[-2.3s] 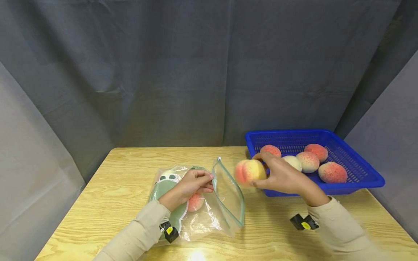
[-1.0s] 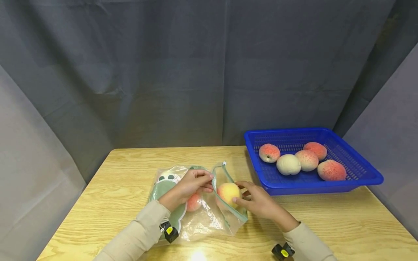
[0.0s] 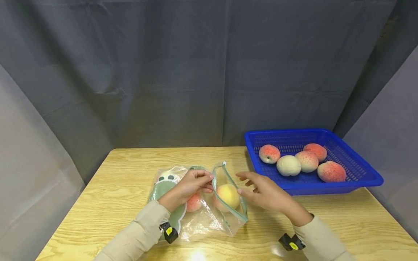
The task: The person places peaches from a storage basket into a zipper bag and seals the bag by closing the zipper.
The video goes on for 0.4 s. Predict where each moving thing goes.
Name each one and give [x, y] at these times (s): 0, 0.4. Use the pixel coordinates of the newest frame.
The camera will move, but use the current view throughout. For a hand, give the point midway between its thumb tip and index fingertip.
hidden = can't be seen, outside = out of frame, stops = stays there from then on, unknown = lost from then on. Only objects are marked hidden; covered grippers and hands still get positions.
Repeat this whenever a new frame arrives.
right hand: [242, 180] [256, 156]

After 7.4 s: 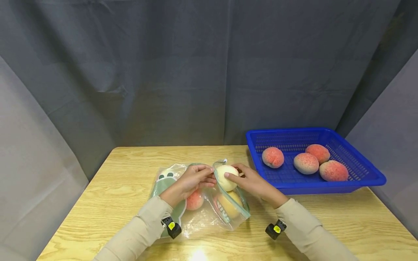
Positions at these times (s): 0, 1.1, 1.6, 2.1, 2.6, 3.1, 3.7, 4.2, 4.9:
clear zipper bag with green cartoon print: [198, 201] [197, 201] [196, 202] [196, 203] [196, 202] [192, 201] [184, 197] [176, 189] [185, 199]
yellow peach with pink blush: [228, 203] [228, 203] [228, 203] [228, 203] [228, 203] [215, 203] [201, 202] [185, 200] [187, 215]
cream-white peach with red tip: [226, 178] [223, 176] [217, 178] [217, 178] [217, 178] [209, 180] [196, 179] [182, 176] [184, 190]
pink-red peach: [193, 200] [193, 200] [193, 200] [193, 200] [193, 200] [190, 198] [179, 200] hidden hidden
left hand: [221, 170] [223, 169] [220, 171] [220, 173] [219, 174] [208, 167] [195, 154] [173, 141] [198, 151]
right hand: [232, 170] [235, 167] [239, 178] [243, 192] [243, 192] [239, 185] [231, 178] [218, 167] [235, 180]

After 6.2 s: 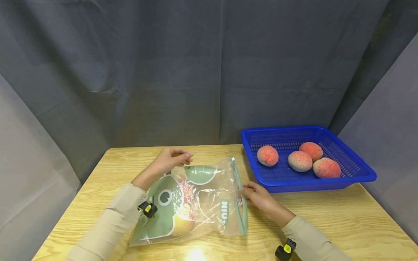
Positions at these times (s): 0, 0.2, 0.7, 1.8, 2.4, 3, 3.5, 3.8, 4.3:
left hand: [197, 155] [175, 154] [170, 168] [226, 171] [232, 183] [227, 178] stops

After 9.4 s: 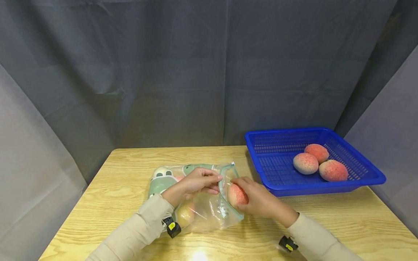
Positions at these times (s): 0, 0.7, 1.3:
right hand: [239, 191] [242, 190] [249, 173]

